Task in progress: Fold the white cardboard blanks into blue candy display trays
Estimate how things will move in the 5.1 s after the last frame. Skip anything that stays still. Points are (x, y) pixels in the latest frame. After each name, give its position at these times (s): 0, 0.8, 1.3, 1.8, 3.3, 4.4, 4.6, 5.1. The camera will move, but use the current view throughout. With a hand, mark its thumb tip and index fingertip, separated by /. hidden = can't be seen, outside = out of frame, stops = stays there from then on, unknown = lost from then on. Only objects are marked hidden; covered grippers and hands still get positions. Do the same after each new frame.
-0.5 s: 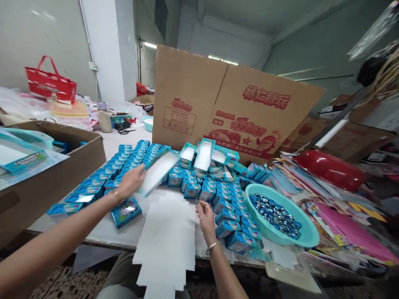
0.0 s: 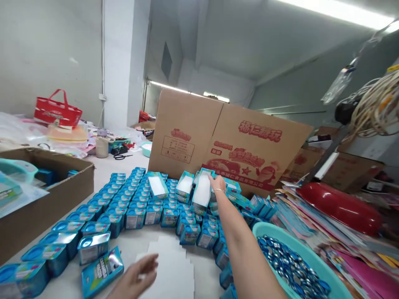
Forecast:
blue display tray: (203, 190) (166, 277) (157, 281) (154, 191) (157, 186) stops
white and blue cardboard tray blank: (167, 270) (167, 270) (167, 270) (167, 270) outside outside outside outside
left hand: (153, 267)/(157, 253) (160, 283)/(161, 250) (154, 286)/(155, 260) (146, 195)/(151, 197) (154, 244)/(156, 255) (158, 240)/(163, 239) (154, 246)/(159, 240) (137, 287)/(154, 267)
right hand: (211, 175)/(216, 178) (170, 236)/(169, 228) (160, 244)/(163, 226) (180, 281)/(187, 264) (177, 263)/(175, 258) (158, 260)/(157, 258) (163, 262)/(161, 255) (170, 276)/(167, 267)

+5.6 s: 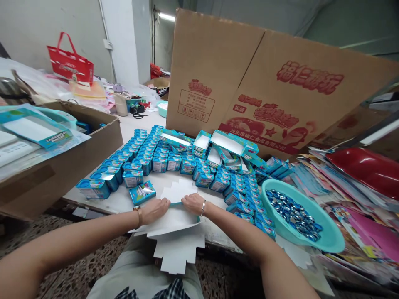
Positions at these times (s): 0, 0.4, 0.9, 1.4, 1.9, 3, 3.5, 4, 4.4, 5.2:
white and blue cardboard tray blank: (170, 219) (169, 220) (182, 220) (182, 225) (181, 230) (175, 218) (174, 219) (175, 217) (201, 121) (204, 140)
stack of white cardboard blanks: (178, 245) (178, 245) (178, 245) (178, 245) (178, 245) (178, 245) (178, 245) (178, 245) (178, 245) (181, 222)
left hand: (164, 205)/(166, 208) (164, 207)/(168, 208) (170, 196)/(171, 186) (177, 202)/(177, 191) (182, 197)/(179, 193) (174, 212)/(186, 201) (161, 210)/(163, 211) (164, 212)/(165, 212) (159, 199)/(155, 189) (162, 201)/(156, 189)
right hand: (186, 203)/(185, 203) (186, 205)/(181, 204) (185, 207)/(179, 193) (188, 199)/(189, 190) (188, 192)/(186, 197) (198, 206)/(198, 202) (186, 204)/(186, 204) (186, 209)/(185, 209) (219, 137)/(221, 134) (203, 207)/(206, 192)

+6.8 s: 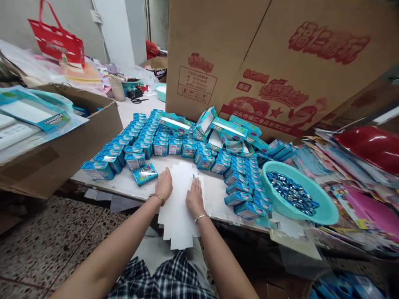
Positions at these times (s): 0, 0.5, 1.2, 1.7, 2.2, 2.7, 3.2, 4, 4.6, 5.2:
stack of white cardboard blanks: (180, 208) (181, 212) (179, 209) (178, 205) hidden hidden hidden (200, 210) stops
white and blue cardboard tray blank: hidden hidden hidden hidden (181, 204) (181, 202) (181, 212) (183, 212) (181, 214) (179, 215)
left hand: (167, 182)/(169, 169) (183, 175)/(173, 168) (179, 196)/(166, 182) (163, 190)/(164, 179) (169, 182)/(172, 166) (166, 170)/(177, 171) (185, 178)/(187, 169) (183, 179)/(180, 167) (185, 182)/(184, 167) (185, 182)/(186, 168)
right hand: (192, 193)/(195, 180) (187, 191)/(193, 180) (196, 190)/(198, 179) (198, 190)/(199, 181) (207, 184)/(207, 169) (206, 177)/(205, 169) (201, 176)/(196, 175) (188, 174)/(185, 174) (184, 182)/(185, 178) (186, 183)/(187, 181)

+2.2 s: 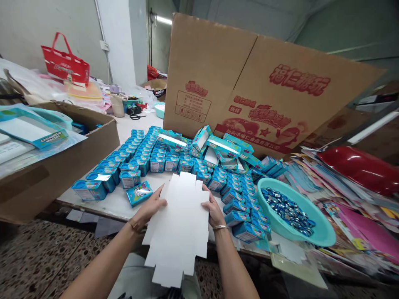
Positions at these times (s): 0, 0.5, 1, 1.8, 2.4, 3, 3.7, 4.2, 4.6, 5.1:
white and blue cardboard tray blank: (178, 227) (178, 225) (178, 236) (179, 236) (177, 239) (175, 240) (184, 239) (181, 245) (173, 245) (172, 245)
left hand: (166, 202)/(169, 184) (163, 189)/(174, 189) (183, 198)/(184, 187) (180, 198)/(177, 184) (182, 201)/(181, 185) (182, 201)/(183, 186) (183, 201)/(183, 187) (175, 202)/(179, 197) (180, 199)/(178, 186) (183, 199)/(176, 181)
right hand: (204, 203)/(204, 187) (203, 196)/(202, 186) (198, 194)/(193, 193) (185, 192)/(182, 192) (181, 201)/(181, 196) (182, 201)/(184, 200) (184, 201)/(186, 199) (190, 197)/(191, 196) (184, 201)/(187, 199) (182, 200)/(186, 199)

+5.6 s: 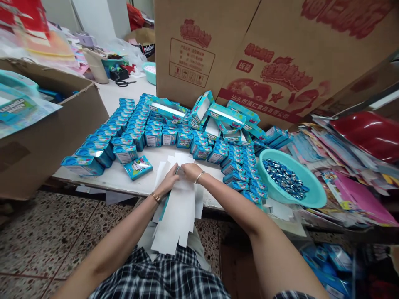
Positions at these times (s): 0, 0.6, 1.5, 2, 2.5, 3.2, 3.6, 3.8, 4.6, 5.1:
white and blue cardboard tray blank: (176, 211) (174, 214) (175, 214) (174, 214) (173, 215) (170, 194) (170, 195) (171, 195) (175, 203) (174, 183)
left hand: (180, 178)/(179, 163) (179, 174)/(179, 164) (181, 170)/(180, 164) (179, 177)/(181, 165) (178, 178)/(177, 163) (169, 184)/(177, 174) (164, 184)/(166, 185) (165, 184)/(167, 186) (164, 180)/(170, 181) (172, 173)/(161, 151)
right hand: (184, 175)/(182, 171) (179, 178)/(180, 176) (188, 177)/(179, 172) (183, 178)/(182, 174) (178, 178)/(177, 176) (189, 180)/(188, 177) (186, 184)/(185, 182) (187, 184)/(185, 183) (178, 192)/(176, 187) (181, 172)/(188, 155)

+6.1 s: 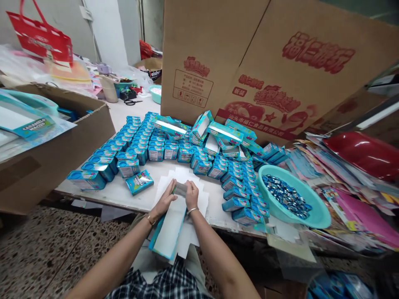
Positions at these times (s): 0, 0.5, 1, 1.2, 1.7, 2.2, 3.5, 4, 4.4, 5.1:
white and blue cardboard tray blank: (171, 223) (172, 226) (176, 225) (174, 227) (173, 211) (173, 213) (228, 119) (228, 126) stops
white cardboard tray blank: hidden hidden hidden hidden hidden hidden (183, 210) (183, 210) (183, 212) (173, 210)
left hand: (174, 196)/(175, 178) (178, 197)/(177, 180) (179, 198)/(178, 180) (180, 197)/(179, 181) (159, 206)/(169, 198) (161, 204)/(165, 204) (169, 188)/(166, 175) (172, 205)/(169, 187) (167, 199)/(165, 194) (160, 180)/(168, 184)
right hand: (189, 182)/(183, 186) (180, 197)/(182, 191) (183, 197)/(183, 192) (184, 198)/(182, 192) (194, 193)/(196, 196) (184, 199)/(185, 199) (248, 127)/(254, 122) (203, 209)/(213, 200) (210, 204)/(214, 193) (200, 186)/(197, 175)

